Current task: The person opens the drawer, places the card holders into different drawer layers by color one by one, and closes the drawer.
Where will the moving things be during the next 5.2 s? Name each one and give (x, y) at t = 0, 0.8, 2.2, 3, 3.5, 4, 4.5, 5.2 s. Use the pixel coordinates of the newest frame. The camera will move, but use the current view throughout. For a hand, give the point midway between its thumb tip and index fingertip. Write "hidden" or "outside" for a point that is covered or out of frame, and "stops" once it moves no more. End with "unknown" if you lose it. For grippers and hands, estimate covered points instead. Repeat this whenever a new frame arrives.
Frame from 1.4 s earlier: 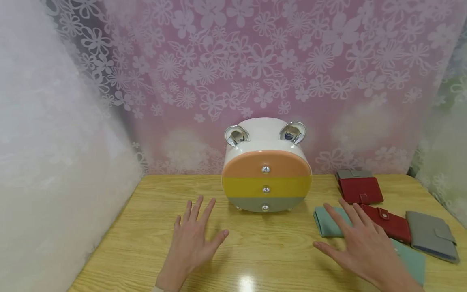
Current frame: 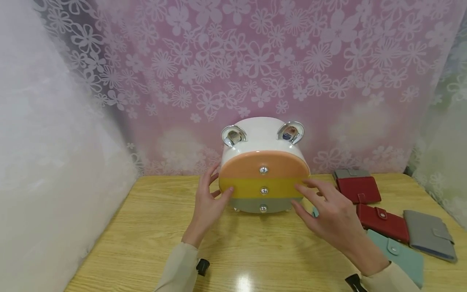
orange drawer with silver knob: (264, 165) (264, 165) (264, 164) (265, 169) (267, 173) (267, 176) (268, 179) (269, 183)
right hand: (298, 196) (272, 180) (263, 175) (264, 181) (264, 186) (264, 191) (265, 195) (265, 201)

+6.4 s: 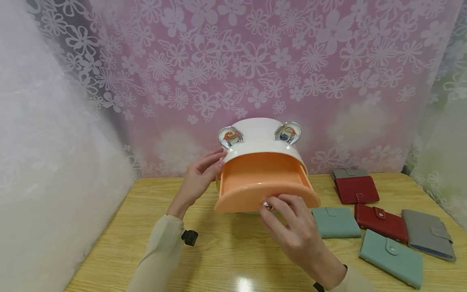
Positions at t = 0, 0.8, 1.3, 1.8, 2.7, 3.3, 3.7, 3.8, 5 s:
left hand: (230, 159) (223, 151) (233, 128) (237, 132) (232, 155) (231, 161) stops
right hand: (264, 211) (263, 217) (270, 218) (310, 209) (358, 211) (349, 220) (341, 227) (341, 226) (342, 221)

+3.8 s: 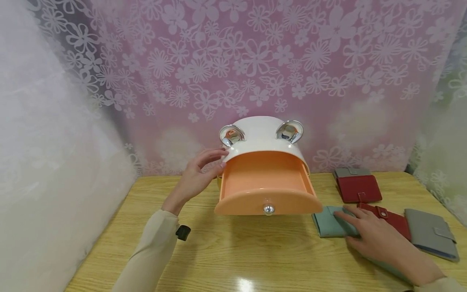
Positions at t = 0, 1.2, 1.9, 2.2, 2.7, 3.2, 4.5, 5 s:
teal card holder with strap: (337, 221) (335, 216) (336, 216) (338, 215) (343, 214) (350, 206) (347, 178) (327, 170)
right hand: (343, 226) (344, 220) (349, 220) (352, 220) (357, 220) (364, 213) (371, 186) (353, 179)

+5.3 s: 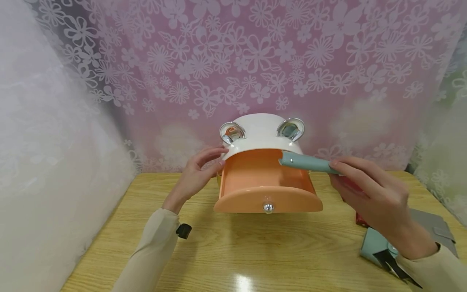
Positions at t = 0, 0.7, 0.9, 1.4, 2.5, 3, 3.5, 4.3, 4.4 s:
teal card holder with strap: (310, 163) (283, 167) (279, 168) (271, 170) (276, 174) stops
teal card holder with snap button: (379, 249) (379, 249) (379, 249) (379, 249) (379, 249) (379, 249) (379, 249) (395, 258) (396, 257)
left hand: (231, 158) (231, 127) (235, 124) (236, 128) (239, 142) (241, 153) (240, 154) (237, 154) (235, 153)
right hand: (336, 172) (307, 170) (303, 171) (293, 178) (334, 189) (366, 211) (385, 243) (388, 256) (388, 256)

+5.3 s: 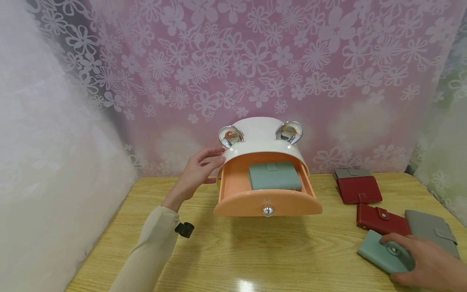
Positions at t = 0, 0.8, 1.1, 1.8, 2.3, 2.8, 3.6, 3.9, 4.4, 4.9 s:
teal card holder with snap button: (387, 256) (383, 238) (378, 230) (376, 225) (370, 211) (359, 195) (334, 176) (323, 169) (308, 166) (293, 173)
left hand: (229, 155) (231, 152) (234, 149) (226, 133) (233, 128) (234, 127) (236, 128) stops
right hand: (385, 258) (382, 239) (380, 235) (378, 231) (369, 217) (369, 203) (341, 187) (331, 177) (322, 177) (310, 182)

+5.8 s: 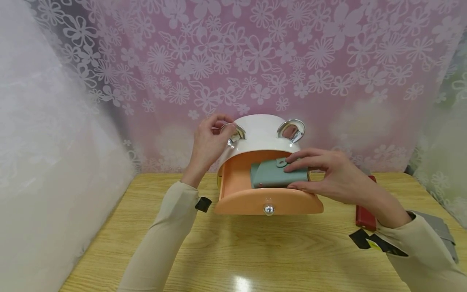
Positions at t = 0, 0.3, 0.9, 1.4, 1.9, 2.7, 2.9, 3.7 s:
orange drawer with silver knob: (269, 194) (269, 194) (269, 194) (269, 194) (269, 194) (267, 193) (266, 190) (264, 178)
right hand: (294, 181) (295, 180) (306, 177) (302, 198) (278, 212) (277, 207) (277, 205) (272, 191)

